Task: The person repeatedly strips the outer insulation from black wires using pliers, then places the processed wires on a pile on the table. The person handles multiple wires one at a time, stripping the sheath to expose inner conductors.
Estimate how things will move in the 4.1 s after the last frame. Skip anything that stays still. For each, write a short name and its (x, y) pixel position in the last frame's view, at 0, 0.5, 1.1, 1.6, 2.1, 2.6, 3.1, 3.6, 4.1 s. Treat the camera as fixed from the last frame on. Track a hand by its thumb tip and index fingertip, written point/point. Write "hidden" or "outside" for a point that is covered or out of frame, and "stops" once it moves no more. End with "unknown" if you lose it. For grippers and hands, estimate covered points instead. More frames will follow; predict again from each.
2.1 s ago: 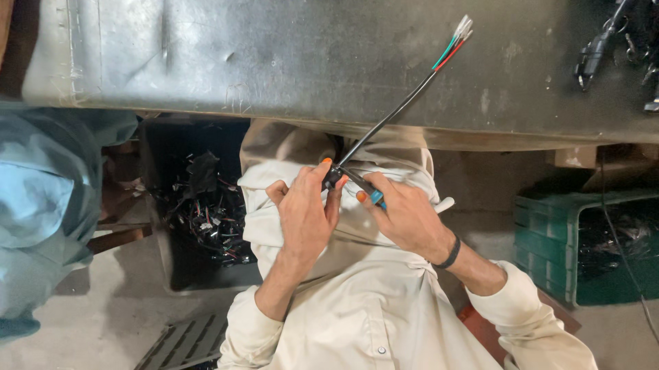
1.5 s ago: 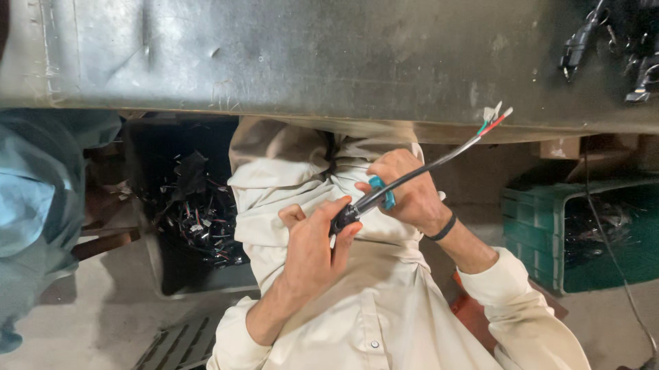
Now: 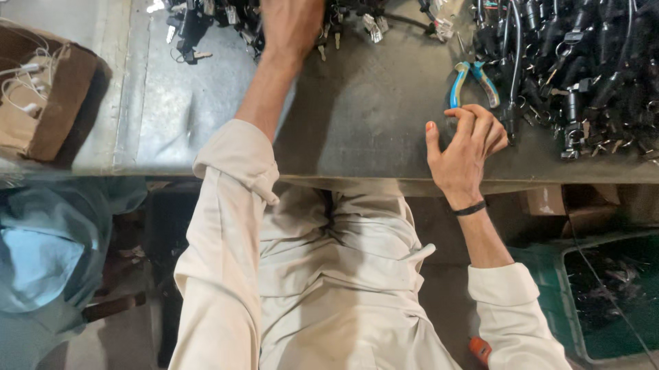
black ignition switch cable: hidden hidden (377, 202) (314, 199) (307, 189) (414, 234) (407, 207) (447, 259) (377, 214)
right hand: (429, 127)/(449, 116) (436, 127)/(448, 125) (431, 206)/(428, 196) (371, 256)/(373, 236) (359, 269)/(377, 272) (421, 258)/(437, 229) (368, 239)/(360, 234) (369, 255)/(359, 241) (364, 234)/(356, 221)

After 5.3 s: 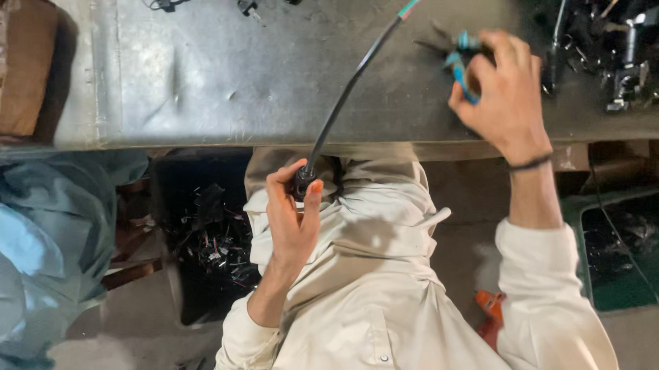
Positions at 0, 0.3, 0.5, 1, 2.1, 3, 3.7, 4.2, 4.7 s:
blue-handled pliers: (460, 57) (396, 196) (366, 231) (350, 195) (355, 193) (364, 205) outside stops
black ignition switch cable: (350, 84) (363, 103) (373, 127) (383, 145) (373, 120) (364, 148) hidden hidden hidden
black ignition switch cable: hidden hidden hidden hidden hidden hidden hidden (370, 22) (391, 190)
left hand: (317, 185)/(301, 166) (329, 179)/(314, 163) (329, 185)/(318, 168) (328, 195)/(321, 179) (334, 193)/(321, 173) (339, 211)/(325, 193) outside (339, 81)/(342, 67) (316, 201)/(332, 187)
right hand: (460, 91)/(476, 83) (410, 212)/(417, 194) (381, 230)/(370, 229) (369, 220)/(363, 196) (359, 204)/(361, 185) (370, 213)/(369, 198) (436, 84)/(470, 46) (433, 101)/(456, 84) (461, 181)/(453, 165)

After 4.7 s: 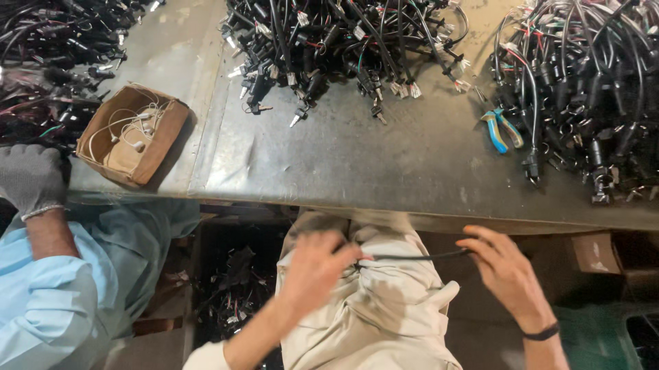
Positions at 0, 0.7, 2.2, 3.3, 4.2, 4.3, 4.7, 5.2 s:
blue-handled pliers: (495, 120) (495, 120) (495, 120) (495, 120) (391, 248) (393, 253) (384, 260) (381, 260)
black ignition switch cable: (407, 257) (349, 225) (431, 291) (442, 233) (410, 211) (412, 215) (395, 208) (393, 198)
left hand: (342, 259)/(357, 248) (379, 266)/(392, 250) (386, 285)/(379, 266) (386, 266)/(380, 239) (366, 255)/(362, 243) (367, 258)/(362, 245) (362, 257)/(351, 242) (358, 260)/(352, 240)
right hand: (471, 257)/(461, 240) (391, 280)/(402, 284) (410, 291)/(399, 276) (435, 218)/(431, 210) (398, 269)/(403, 249) (398, 263)/(397, 243) (384, 274)/(384, 254) (382, 275)/(383, 257)

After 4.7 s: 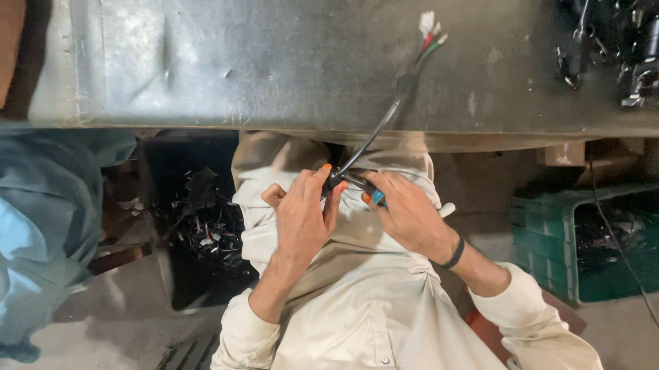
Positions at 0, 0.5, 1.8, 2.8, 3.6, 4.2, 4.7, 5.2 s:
blue-handled pliers: (369, 189) (365, 189) (373, 189) (387, 189) outside stops
black ignition switch cable: (383, 121) (380, 106) (396, 100) (424, 159) hidden hidden hidden hidden
black ignition switch cable: hidden hidden hidden hidden hidden (402, 34) (347, 104) (253, 128)
left hand: (342, 186)/(327, 168) (336, 187)/(328, 166) (350, 182)/(338, 158) (361, 221)/(352, 198) outside (415, 111)/(411, 93) (268, 112)/(287, 83) (318, 155)/(333, 137)
right hand: (367, 201)/(367, 178) (364, 201)/(365, 181) (370, 200)/(374, 182) (368, 177)/(385, 180) (457, 71)/(496, 36) (429, 117)/(439, 95) (442, 100)/(435, 85) (402, 140)/(420, 115)

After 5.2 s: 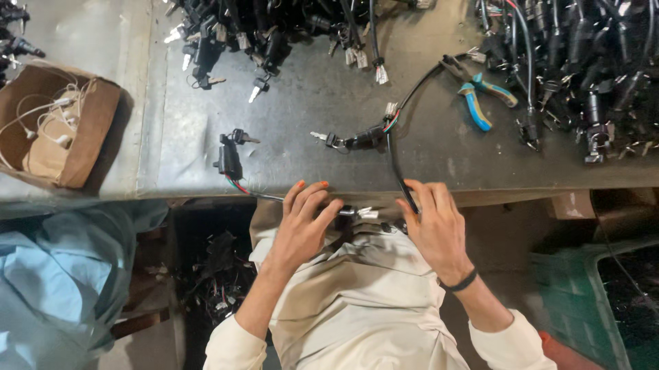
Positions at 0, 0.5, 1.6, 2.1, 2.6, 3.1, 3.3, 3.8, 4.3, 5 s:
black ignition switch cable: (270, 197) (264, 196) (308, 204) (358, 200) (444, 234) (433, 264) (425, 268) (429, 238) (451, 209) (418, 170)
black ignition switch cable: (397, 173) (408, 78) (383, 80) stops
black ignition switch cable: (401, 107) (387, 35) (397, 16) stops
left hand: (325, 218)/(336, 202) (322, 228)/(322, 223) (353, 237)/(354, 228) (300, 199)/(295, 172) (363, 251)/(362, 238) (358, 255)/(356, 240) (361, 258)/(355, 245) (365, 254)/(358, 242) (373, 252)/(385, 251) (365, 241)/(353, 218)
right hand: (395, 203)/(408, 181) (408, 89)/(407, 73) (370, 272)/(383, 274) (436, 239)/(448, 230) (384, 242)/(383, 235) (377, 264)/(370, 254) (376, 267)/(368, 254) (378, 255)/(370, 244) (389, 250)/(381, 246) (463, 109)/(487, 105)

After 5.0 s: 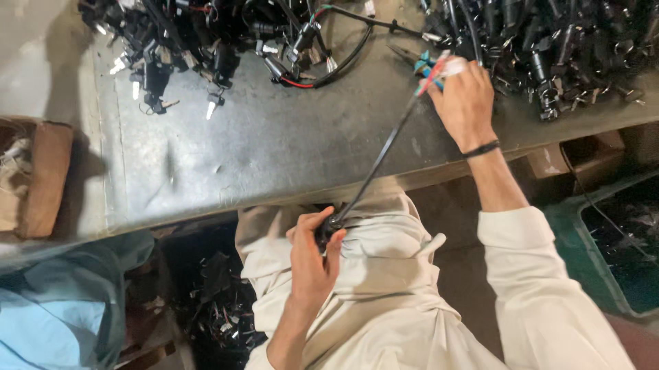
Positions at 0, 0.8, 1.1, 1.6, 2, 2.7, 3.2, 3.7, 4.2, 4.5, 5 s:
blue-handled pliers: (426, 66) (355, 228) (353, 236) (357, 241) (367, 236) (369, 229) (422, 58) stops
black ignition switch cable: (383, 152) (365, 175) (352, 173) (352, 163) (382, 185) (351, 154) hidden hidden hidden hidden hidden
black ignition switch cable: (333, 74) (333, 74) (333, 74) (333, 74) (333, 74) (333, 74) (333, 74) (333, 74) (333, 74) (339, 80) (354, 162)
left hand: (345, 231)/(329, 211) (331, 240)/(325, 230) (330, 241)/(317, 228) (334, 239)/(318, 225) (350, 262)/(337, 244) (341, 226)/(324, 212) (303, 68)/(302, 48) (274, 101)/(280, 78) (274, 101)/(280, 81) (315, 126)/(319, 112) (292, 204)/(299, 186)
right hand: (417, 86)/(437, 79) (359, 232)/(358, 215) (356, 247)/(349, 227) (355, 251)/(356, 236) (365, 239)/(358, 224) (377, 237)/(374, 219) (401, 126)/(418, 95) (351, 324)/(368, 324) (277, 357)/(298, 343) (333, 151)/(323, 136) (411, 144)/(406, 135)

